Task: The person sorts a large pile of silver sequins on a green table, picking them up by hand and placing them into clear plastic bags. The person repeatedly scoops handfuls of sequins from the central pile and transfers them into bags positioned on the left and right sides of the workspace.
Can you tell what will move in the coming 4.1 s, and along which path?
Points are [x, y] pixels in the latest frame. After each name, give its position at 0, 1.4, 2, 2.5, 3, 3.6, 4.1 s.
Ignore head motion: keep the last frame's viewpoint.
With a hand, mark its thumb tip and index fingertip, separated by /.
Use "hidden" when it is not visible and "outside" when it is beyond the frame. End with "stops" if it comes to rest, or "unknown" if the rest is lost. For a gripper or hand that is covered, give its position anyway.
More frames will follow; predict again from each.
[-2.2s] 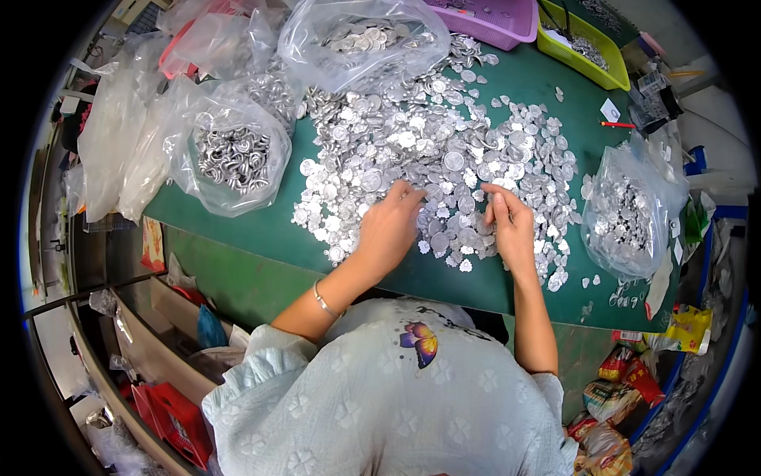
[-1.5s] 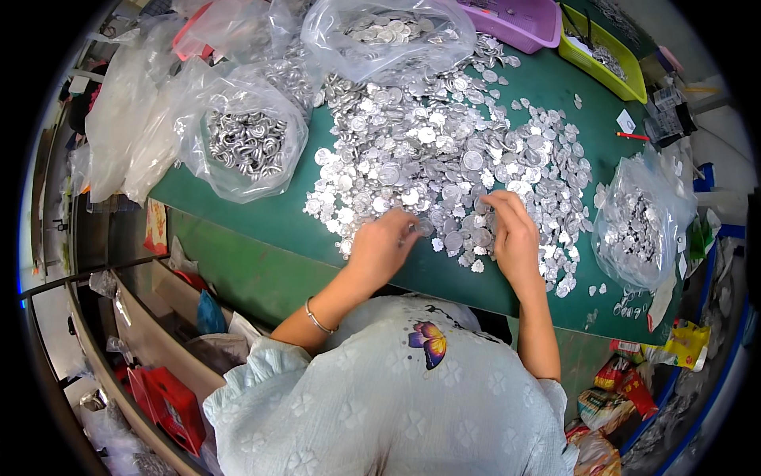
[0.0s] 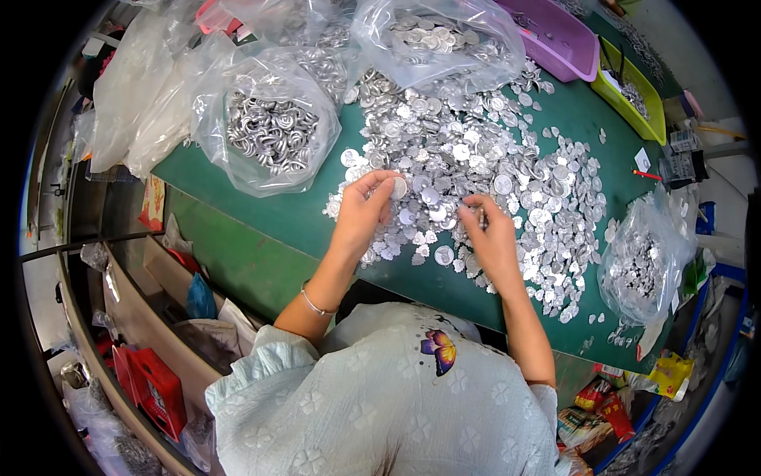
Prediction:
handful of silver sequins: [396, 190] [399, 198] [399, 190] [392, 213] [445, 261] [443, 250] [452, 244]
handful of silver sequins: [476, 217] [495, 218] [497, 219] [499, 220] [492, 240] hidden hidden
left hand: [393, 183]/[400, 188] [425, 197]/[430, 180] [399, 176]/[415, 166] [413, 184]/[420, 186] [456, 225]/[474, 240] [455, 207]/[480, 213] [452, 212]/[461, 222]
right hand: [458, 213]/[466, 206] [500, 203]/[492, 201] [442, 216]/[457, 207] [515, 194]/[496, 182] [472, 223]/[471, 221] [429, 265]/[442, 220] [473, 180]/[477, 151]

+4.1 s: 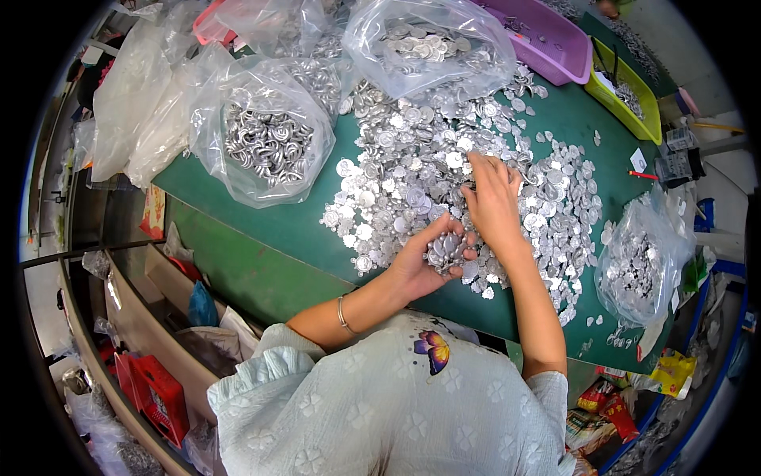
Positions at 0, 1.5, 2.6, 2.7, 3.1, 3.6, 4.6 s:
handful of silver sequins: [446, 251] [436, 243] [458, 257] [469, 265] [629, 265] hidden hidden
left hand: [446, 220]/[455, 229] [434, 215]/[450, 218] [467, 232]/[476, 234] [482, 242]/[490, 245] [640, 243]/[638, 247] [576, 254]/[588, 246] [433, 266]/[434, 228]
right hand: [467, 187]/[470, 158] [461, 171]/[458, 149] [511, 246]/[506, 236] [529, 259]/[525, 249] [572, 305]/[580, 291] [556, 296]/[558, 287] [466, 253]/[480, 223]

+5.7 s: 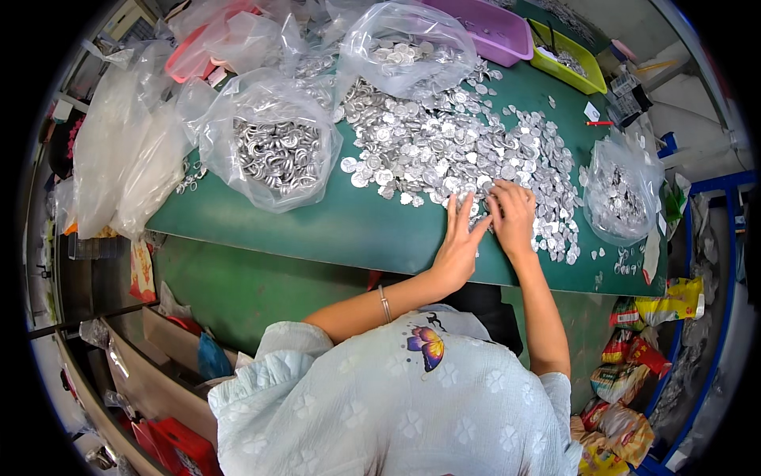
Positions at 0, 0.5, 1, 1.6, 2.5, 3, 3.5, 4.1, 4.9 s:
left hand: [470, 243]/[489, 216] [470, 267]/[489, 256] [448, 204]/[459, 188] [458, 180]/[461, 171] [446, 195]/[453, 191] [464, 207]/[467, 200] [466, 187]/[464, 190] [477, 203]/[477, 199] [412, 192]/[410, 180]
right hand: [492, 199]/[494, 191] [544, 195]/[543, 188] [487, 201]/[491, 190] [531, 189]/[521, 182] [474, 192]/[476, 185] [530, 175]/[519, 177] [538, 180]/[522, 194] [546, 216]/[542, 220] [642, 263]/[642, 274]

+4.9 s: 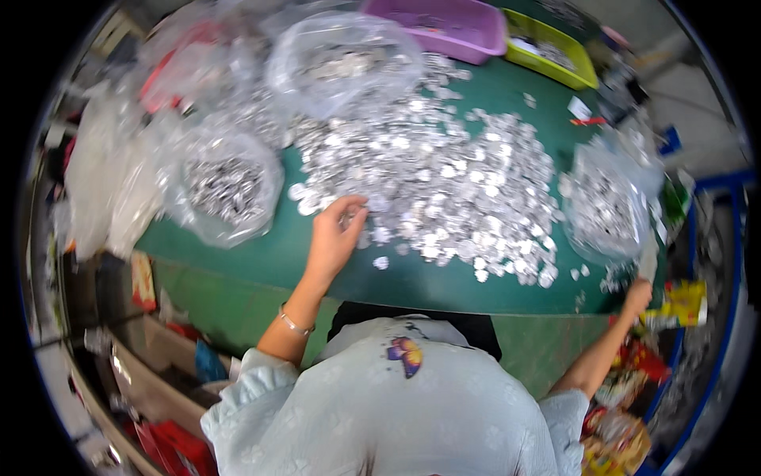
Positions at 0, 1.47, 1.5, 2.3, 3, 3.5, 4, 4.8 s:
handful of silver sequins: hidden hidden hidden [381, 194] [401, 205] [420, 203] [440, 200] hidden
handful of silver sequins: [346, 219] hidden hidden [294, 239] [336, 225] hidden hidden hidden
left hand: [362, 215]/[361, 202] [330, 225]/[321, 206] [331, 228]/[322, 209] [292, 213]/[302, 219] [344, 231]/[334, 214] [359, 220]/[353, 207] [370, 229]/[366, 214] [389, 243]/[377, 225]
right hand: [639, 273]/[638, 284] [381, 207]/[362, 194] [381, 205]/[362, 192] [370, 179]/[359, 170] [377, 208]/[381, 201] [371, 201]/[373, 197] [458, 169]/[438, 173] [414, 234]/[425, 225]

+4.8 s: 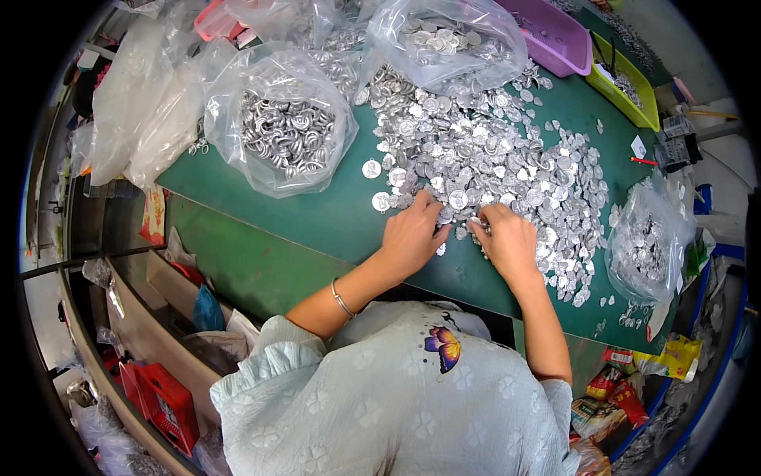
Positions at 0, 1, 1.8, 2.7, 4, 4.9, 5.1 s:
handful of silver sequins: hidden [548, 248] [491, 249] hidden hidden hidden hidden
handful of silver sequins: hidden [443, 234] [449, 243] [469, 263] hidden hidden hidden
left hand: [446, 229]/[438, 208] [451, 210]/[466, 218] [458, 224]/[471, 221] [483, 234]/[498, 240] [621, 230]/[625, 217] [367, 175]/[371, 160] [382, 172]/[385, 157]
right hand: [473, 227]/[487, 221] [553, 233]/[544, 216] [487, 256]/[497, 240] [472, 274]/[487, 248] [569, 276]/[573, 271] outside outside

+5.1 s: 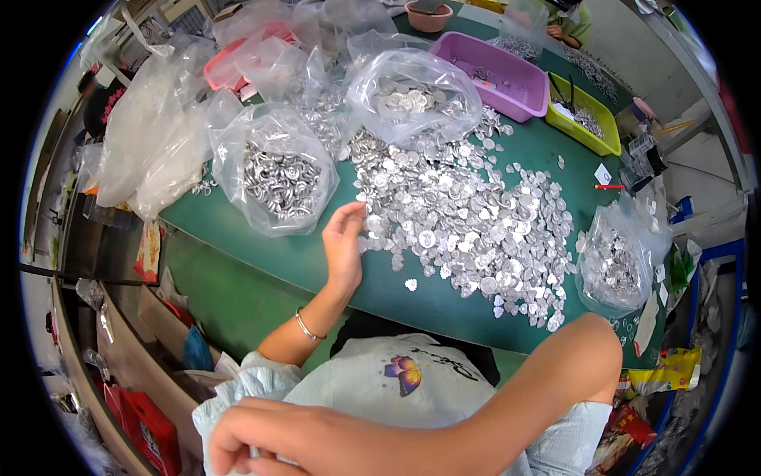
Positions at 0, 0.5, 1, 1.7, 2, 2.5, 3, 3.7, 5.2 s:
left hand: [358, 219]/[361, 206] [379, 181]/[373, 158] [398, 192]/[388, 164] [396, 218]/[392, 188] [411, 213]/[401, 186] [424, 270]/[426, 243] [403, 246]/[406, 222] [378, 208]/[377, 186] [387, 199]/[386, 184]
right hand: [263, 474]/outside outside/[267, 469] [434, 180]/[451, 155] [434, 196]/[450, 167] [427, 193]/[446, 167] [426, 236]/[434, 213] [439, 239]/[443, 210] [445, 201]/[449, 194] [457, 170]/[460, 173]

